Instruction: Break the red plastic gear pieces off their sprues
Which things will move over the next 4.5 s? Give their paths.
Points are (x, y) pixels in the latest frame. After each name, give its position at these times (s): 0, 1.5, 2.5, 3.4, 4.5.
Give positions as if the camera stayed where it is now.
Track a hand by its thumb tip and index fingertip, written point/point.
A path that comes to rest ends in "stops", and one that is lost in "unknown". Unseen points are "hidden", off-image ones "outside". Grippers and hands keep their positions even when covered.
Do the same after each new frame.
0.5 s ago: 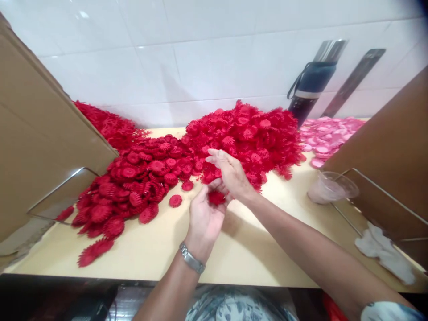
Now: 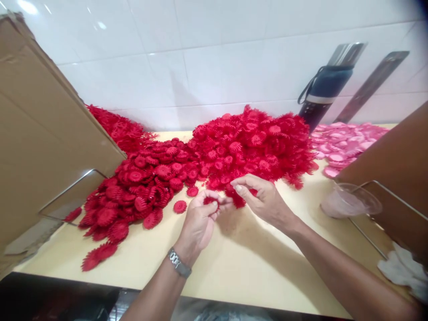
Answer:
small stack of red gear-shaped pieces: (210, 202) (229, 197) (236, 200) (227, 206) (230, 207)
left hand: (224, 203)/(220, 197) (234, 193)/(230, 199) (241, 201)/(237, 208) (231, 192)/(223, 209) (236, 199)/(233, 204)
right hand: (237, 187)/(231, 190) (239, 191)/(233, 194) (242, 189)/(245, 198) (241, 190)/(241, 191) (257, 176)/(253, 173)

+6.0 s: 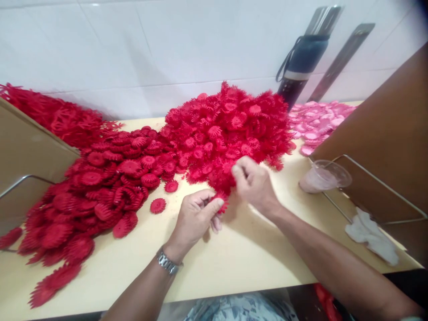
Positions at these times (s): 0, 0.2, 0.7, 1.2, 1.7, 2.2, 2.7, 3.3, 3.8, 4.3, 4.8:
small stack of red gear-shaped pieces: (220, 202) (218, 197) (210, 204) (221, 199) (221, 202) (209, 198) (211, 200) (221, 199) (221, 200) (207, 200) (209, 205)
left hand: (225, 198)/(220, 211) (222, 196)/(221, 200) (215, 190)/(208, 204) (221, 194)/(216, 207) (224, 195)/(219, 207) (214, 189)/(209, 197) (212, 185)/(207, 202) (223, 198)/(216, 210) (225, 198)/(220, 208) (215, 192)/(211, 199) (212, 186)/(209, 204)
right hand: (236, 169)/(239, 179) (241, 164)/(239, 171) (227, 177)/(223, 176) (219, 191)/(224, 195) (244, 162)/(248, 171) (241, 162)/(235, 160) (214, 196)/(219, 196) (219, 193)/(226, 196) (243, 163)/(244, 171) (239, 161)/(233, 162) (210, 201)/(217, 201)

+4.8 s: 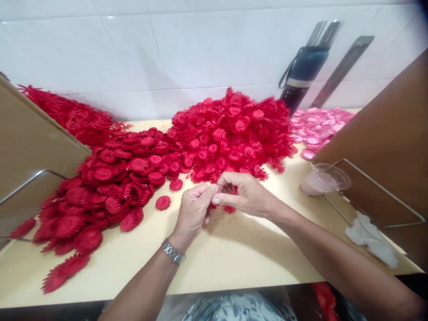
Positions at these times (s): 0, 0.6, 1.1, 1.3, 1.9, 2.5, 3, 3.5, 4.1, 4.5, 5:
small stack of red gear-shaped pieces: (213, 202) (222, 194) (221, 197) (217, 198) (215, 192) (220, 208) (226, 202) (224, 206) (218, 198) (220, 198) (221, 201)
left hand: (216, 183)/(213, 201) (222, 193)/(222, 201) (224, 197)/(218, 210) (218, 194)/(214, 207) (217, 188)/(217, 191) (223, 195)/(213, 213) (231, 200)/(226, 211) (228, 201)/(224, 214) (220, 193)/(220, 203) (218, 194)/(218, 199) (222, 197)/(221, 201)
right hand: (214, 198)/(221, 198) (226, 191)/(228, 195) (226, 191)/(235, 195) (238, 171)/(245, 179) (241, 167)/(235, 167) (228, 198)/(227, 204) (230, 195)/(234, 201) (246, 174)/(250, 181) (246, 174)/(239, 175) (234, 195)/(224, 194) (232, 199)/(221, 197)

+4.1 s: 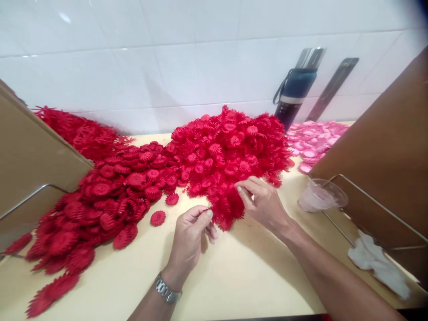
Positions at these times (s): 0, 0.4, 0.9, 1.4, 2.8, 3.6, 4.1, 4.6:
small stack of red gear-shaped pieces: (211, 215) (213, 215) (215, 218) (215, 221) (213, 233) (220, 218) (214, 218) (214, 221)
left hand: (213, 210)/(214, 220) (212, 210)/(212, 215) (216, 214)/(215, 218) (216, 214)/(215, 219) (213, 211)/(213, 232) (216, 217)/(216, 230) (215, 215)/(216, 218) (215, 212)/(210, 230)
right hand: (241, 190)/(234, 190) (227, 213)/(217, 211) (225, 217)/(214, 215) (225, 219)/(215, 217) (213, 224)/(220, 227) (229, 203)/(231, 212) (238, 192)/(235, 189) (220, 212)/(220, 213)

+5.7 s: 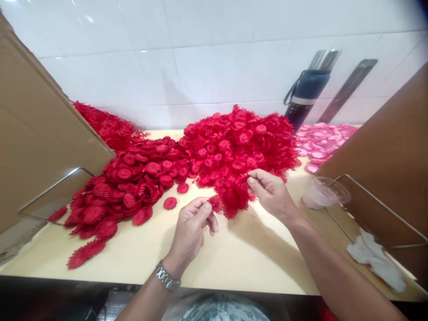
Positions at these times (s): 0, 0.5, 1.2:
small stack of red gear-shaped pieces: (213, 204) (219, 202) (221, 190)
left hand: (215, 203)/(213, 212) (219, 196)/(218, 205) (225, 187)/(222, 191)
right hand: (247, 180)/(246, 186) (241, 183)/(241, 189) (250, 180)/(240, 174)

